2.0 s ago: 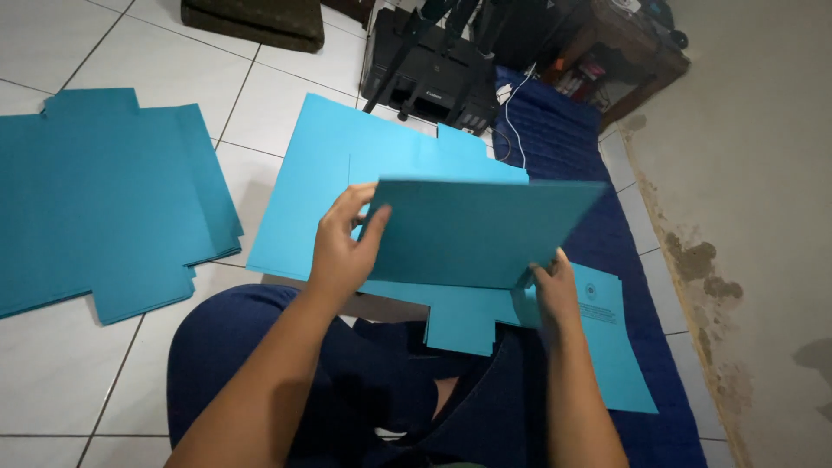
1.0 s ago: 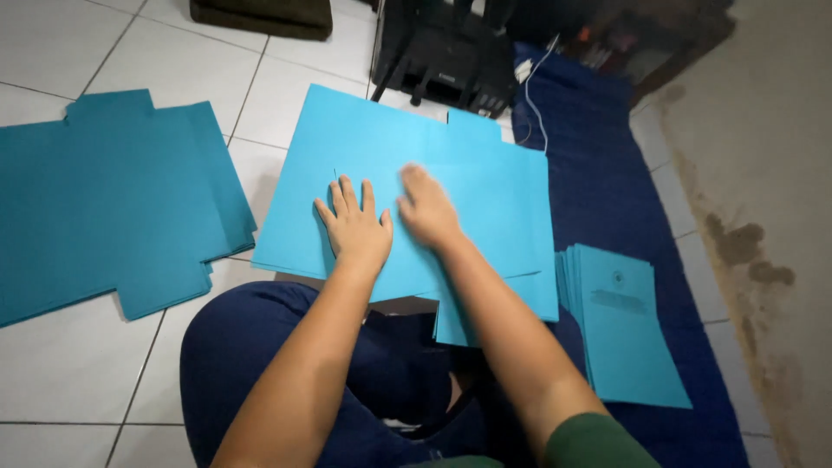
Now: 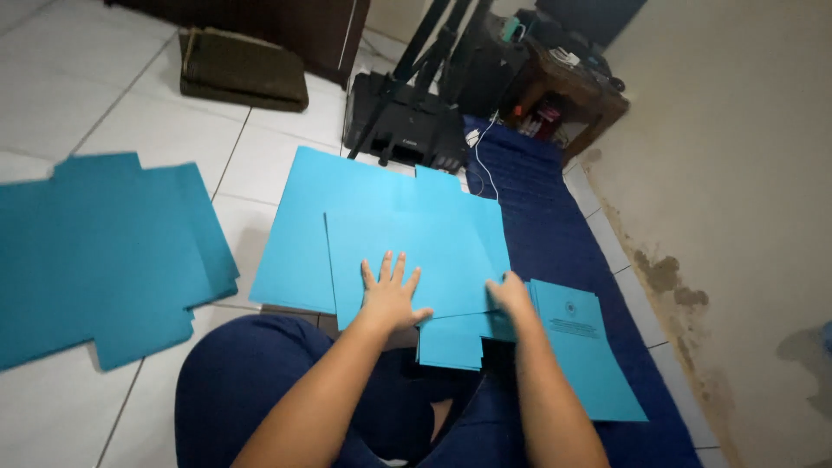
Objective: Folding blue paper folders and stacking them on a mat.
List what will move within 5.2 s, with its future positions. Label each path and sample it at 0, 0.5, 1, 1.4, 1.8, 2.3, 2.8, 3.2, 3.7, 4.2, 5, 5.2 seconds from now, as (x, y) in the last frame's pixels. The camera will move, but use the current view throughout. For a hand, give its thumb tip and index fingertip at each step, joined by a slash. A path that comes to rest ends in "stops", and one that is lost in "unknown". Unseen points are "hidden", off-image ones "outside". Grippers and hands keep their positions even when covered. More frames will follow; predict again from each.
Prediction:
blue paper folder: (413, 265) (483, 215) (578, 287) (598, 353) (581, 353) stops
blue paper folder: (370, 192) (370, 192) (370, 192) (370, 192) (370, 192) (421, 248) (396, 239) (384, 246) (389, 242) (387, 237) (390, 230) (387, 229)
left hand: (432, 314)/(417, 273) (415, 276)/(433, 260) (558, 315)/(531, 311) (588, 367)/(565, 355) (565, 395)/(549, 383) (505, 338)/(507, 319) (435, 369)/(453, 315) (434, 325)/(438, 324) (446, 323)/(446, 285) (427, 304)/(427, 312) (455, 310)/(463, 301) (467, 320)/(474, 312)
right hand: (482, 282)/(502, 276) (572, 272)/(544, 249) (623, 378)/(629, 384) (629, 407)/(637, 405) (613, 420)/(648, 421) (551, 362)/(551, 350) (459, 373)/(457, 314) (465, 342)/(460, 313) (482, 326)/(464, 311) (491, 325)/(473, 309) (495, 319)/(487, 303) (488, 331)/(469, 313)

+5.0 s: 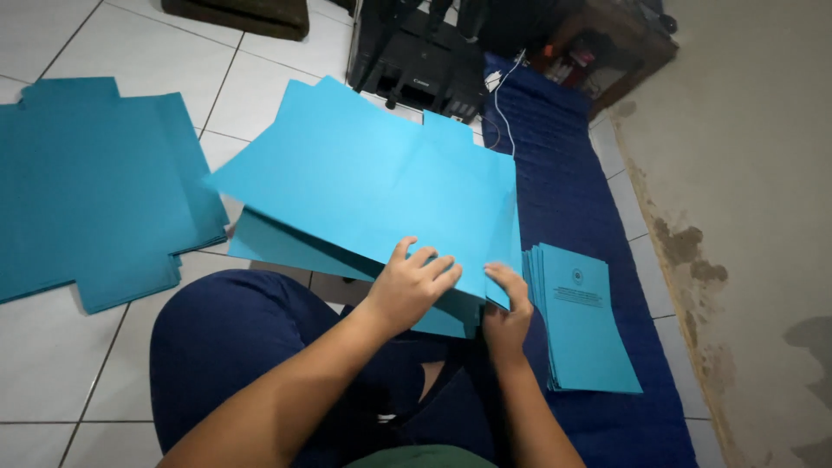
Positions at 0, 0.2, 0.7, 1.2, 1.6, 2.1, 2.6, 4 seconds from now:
blue paper folder: (383, 185) (380, 184) (405, 218) (456, 245) (428, 235) (419, 242) (406, 240) (408, 244)
left hand: (451, 278)/(460, 269) (463, 290)/(471, 283) (443, 304)/(470, 321) (395, 239)/(410, 235) (348, 184)/(345, 172) (387, 245)/(356, 199) (366, 225)/(335, 196) (398, 270)/(375, 225)
right hand: (495, 289)/(488, 272) (486, 301)/(466, 281) (556, 305)/(545, 288) (535, 281)/(546, 261) (499, 240)/(508, 225) (448, 244)/(450, 220) (408, 198)/(419, 172) (463, 256)/(484, 232)

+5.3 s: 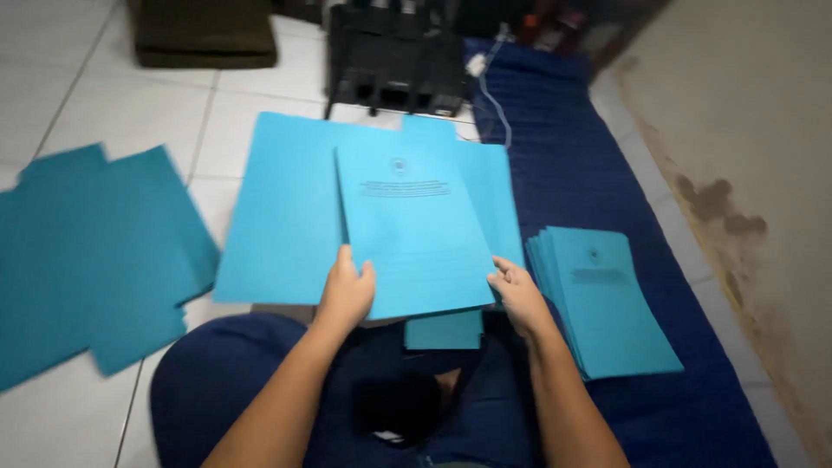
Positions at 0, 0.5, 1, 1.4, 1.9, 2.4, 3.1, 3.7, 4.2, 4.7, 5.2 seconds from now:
blue paper folder: (412, 229) (635, 276) (608, 303) (615, 295) (605, 301) stops
blue paper folder: (299, 208) (299, 208) (299, 208) (299, 208) (452, 203) (323, 207) (301, 225) (288, 228) (285, 223) (275, 228) (264, 217)
left hand: (369, 267)/(355, 253) (585, 317)/(575, 309) (591, 341)/(567, 327) (605, 340)/(580, 317) (460, 333)/(468, 290) (421, 335)/(422, 319) (428, 301)/(425, 282) (402, 282)/(403, 295) (400, 279)/(404, 286) (419, 279)/(435, 269) (433, 294)/(444, 286)
right hand: (489, 276)/(493, 260) (700, 348)/(704, 332) (674, 351)/(671, 338) (656, 337)/(672, 330) (527, 329)/(526, 308) (464, 338)/(455, 316) (459, 293)/(444, 280) (469, 297)/(455, 283) (480, 299)/(455, 281) (470, 301)/(487, 278) (457, 308)/(435, 287)

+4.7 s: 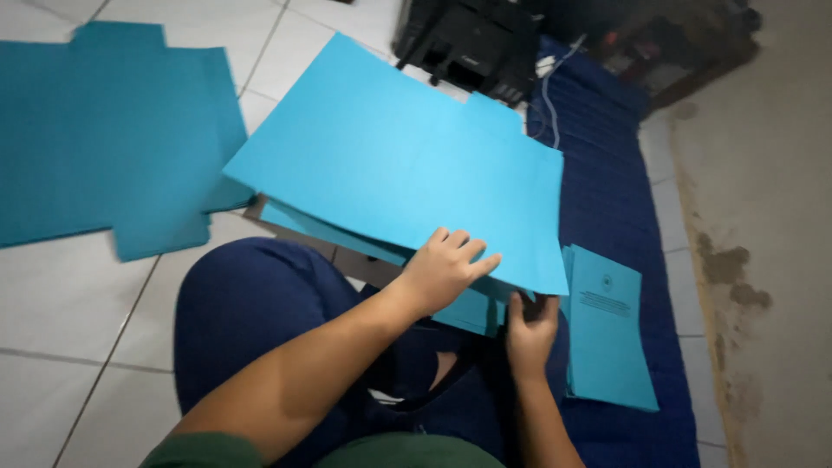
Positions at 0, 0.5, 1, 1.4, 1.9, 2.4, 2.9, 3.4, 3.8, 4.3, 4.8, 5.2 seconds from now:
blue paper folder: (413, 172) (404, 162) (408, 161) (408, 161) (419, 169) (442, 188) (470, 222) (467, 209) (442, 223) (447, 221) (437, 224) (450, 218)
left hand: (475, 259)/(497, 254) (485, 277)/(502, 272) (448, 285)/(474, 285) (448, 285)/(476, 285) (454, 289)/(483, 281) (466, 273)/(489, 276) (427, 233)/(444, 227) (389, 151)/(388, 142) (376, 180)/(350, 138) (392, 198)/(388, 169) (390, 188)/(362, 158) (390, 188)/(363, 158)
right hand: (513, 293)/(535, 276) (496, 296)/(483, 271) (499, 237)/(511, 214) (517, 184)/(534, 173) (499, 223)/(519, 209) (563, 283)/(581, 258) (574, 270)/(574, 263) (553, 199)/(556, 199) (502, 201)/(522, 180) (394, 186)/(390, 156) (487, 181)/(510, 165) (499, 236)/(522, 218)

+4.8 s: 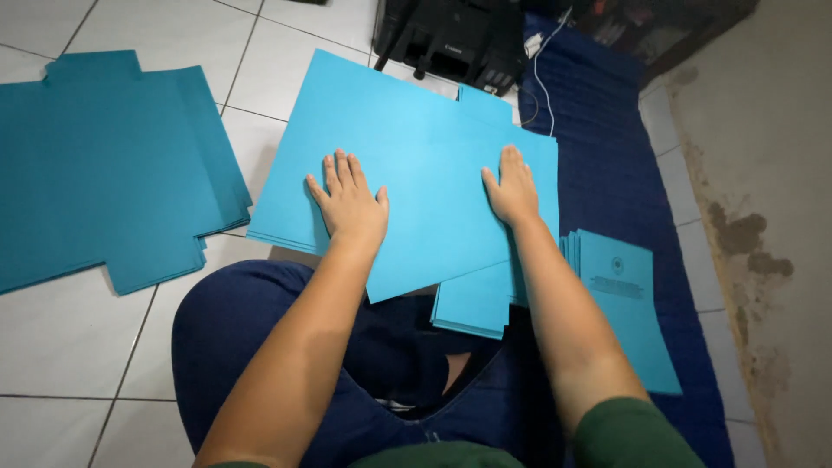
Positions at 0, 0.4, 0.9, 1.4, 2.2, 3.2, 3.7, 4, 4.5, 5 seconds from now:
blue paper folder: (435, 218) (446, 212) (440, 213) (438, 217) (437, 214) (436, 233) (452, 214) (494, 197) (524, 152) (515, 185)
left hand: (382, 188)/(351, 160) (382, 188)/(351, 159) (370, 189)/(359, 159) (379, 190)/(357, 160) (385, 191)/(360, 162) (398, 198)/(373, 166) (439, 292)/(456, 233) (423, 241)/(451, 213) (433, 185)/(431, 186) (484, 243)/(472, 235)
right hand: (482, 170)/(505, 151) (499, 225)/(522, 204) (407, 226)/(411, 191) (428, 170)/(439, 146) (503, 236)/(529, 224) (540, 234)/(538, 235) (550, 236)/(547, 222) (598, 227)/(590, 211) (526, 233)/(533, 208) (565, 265)/(577, 251)

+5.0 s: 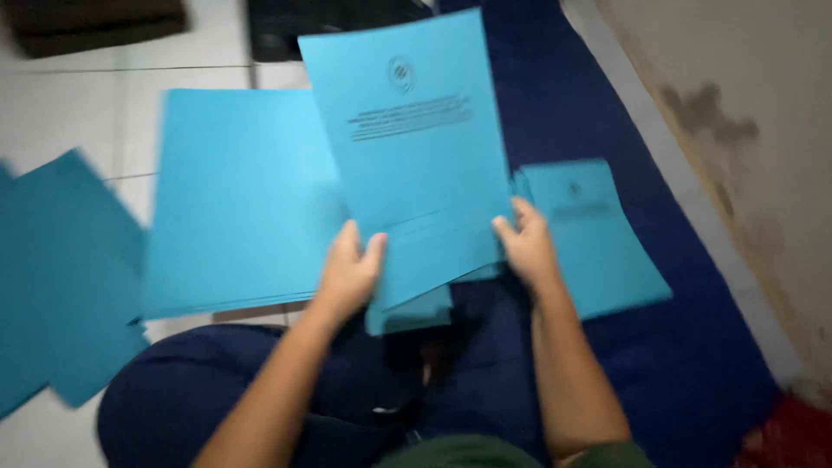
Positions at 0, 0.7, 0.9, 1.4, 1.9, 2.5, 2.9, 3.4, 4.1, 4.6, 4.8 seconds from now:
blue paper folder: (416, 156) (600, 231) (585, 235) (595, 232) (588, 238) stops
blue paper folder: (254, 195) (254, 195) (254, 195) (254, 195) (312, 183) (333, 165) (334, 168) (348, 170) (312, 195) (284, 183) (295, 185)
left hand: (389, 234)/(380, 228) (567, 280)/(568, 286) (556, 283)/(553, 284) (576, 293)/(565, 286) (385, 322)/(377, 262) (361, 272)/(364, 275) (356, 256)/(351, 264) (375, 282)/(378, 280) (358, 302)/(367, 289) (359, 301)/(369, 280) (369, 299)/(377, 277)
right hand: (498, 218)/(508, 198) (662, 263)/(659, 262) (647, 264)/(651, 257) (639, 264)/(647, 250) (423, 319)/(415, 282) (406, 280)/(398, 262) (402, 284)/(385, 255) (408, 274)/(397, 258) (423, 280)/(408, 260) (396, 285)/(396, 257) (409, 282)/(408, 256)

